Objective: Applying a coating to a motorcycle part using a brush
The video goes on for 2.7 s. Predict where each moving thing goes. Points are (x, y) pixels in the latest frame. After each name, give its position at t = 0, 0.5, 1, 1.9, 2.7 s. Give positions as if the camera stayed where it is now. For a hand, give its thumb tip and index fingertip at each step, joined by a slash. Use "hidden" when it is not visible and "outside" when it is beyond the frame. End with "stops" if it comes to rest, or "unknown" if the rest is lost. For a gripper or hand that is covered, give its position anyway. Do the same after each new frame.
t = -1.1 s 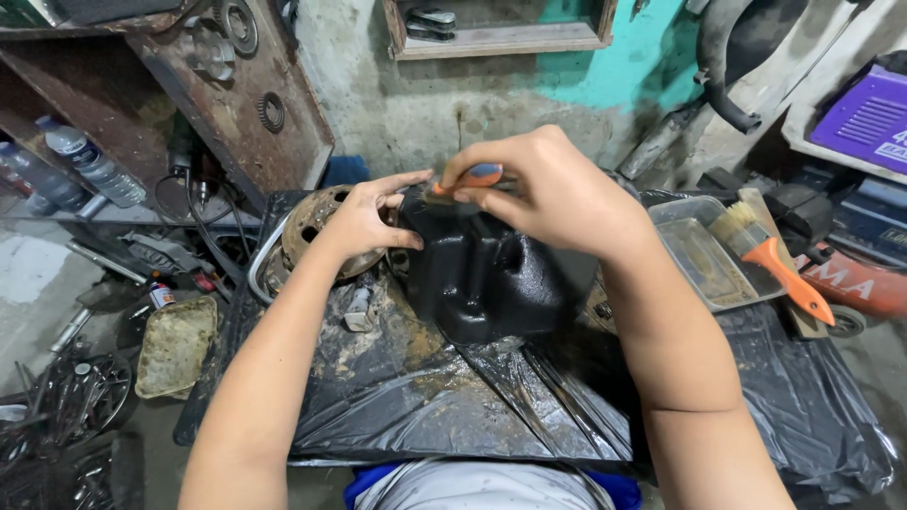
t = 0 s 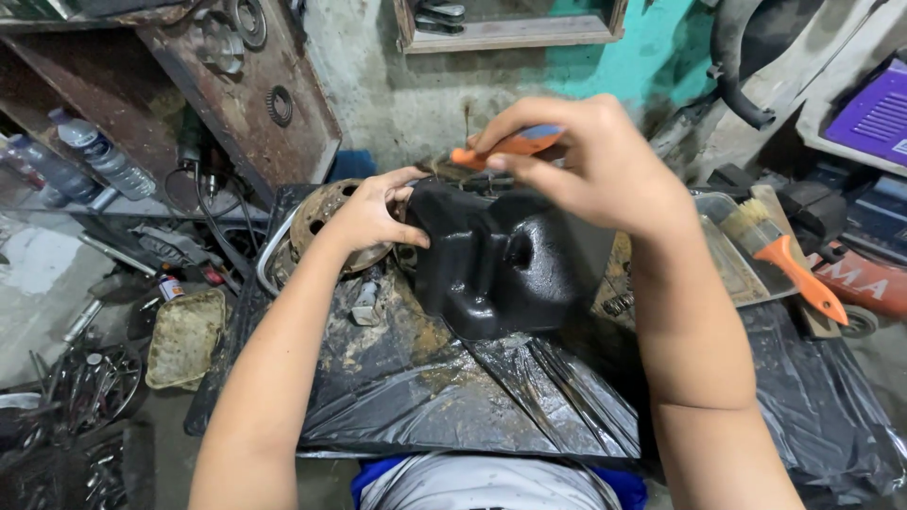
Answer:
small orange paintbrush with blue-tipped handle: (489, 153) (521, 190) (461, 247) (479, 249) (550, 164)
left hand: (431, 242)/(436, 183) (431, 242)/(441, 169) (434, 245)/(442, 165) (433, 237)/(442, 164) (407, 172)/(398, 195)
right hand: (487, 163)/(482, 152) (529, 194)/(491, 169) (453, 249)/(440, 234) (475, 246)/(454, 230) (533, 145)/(552, 153)

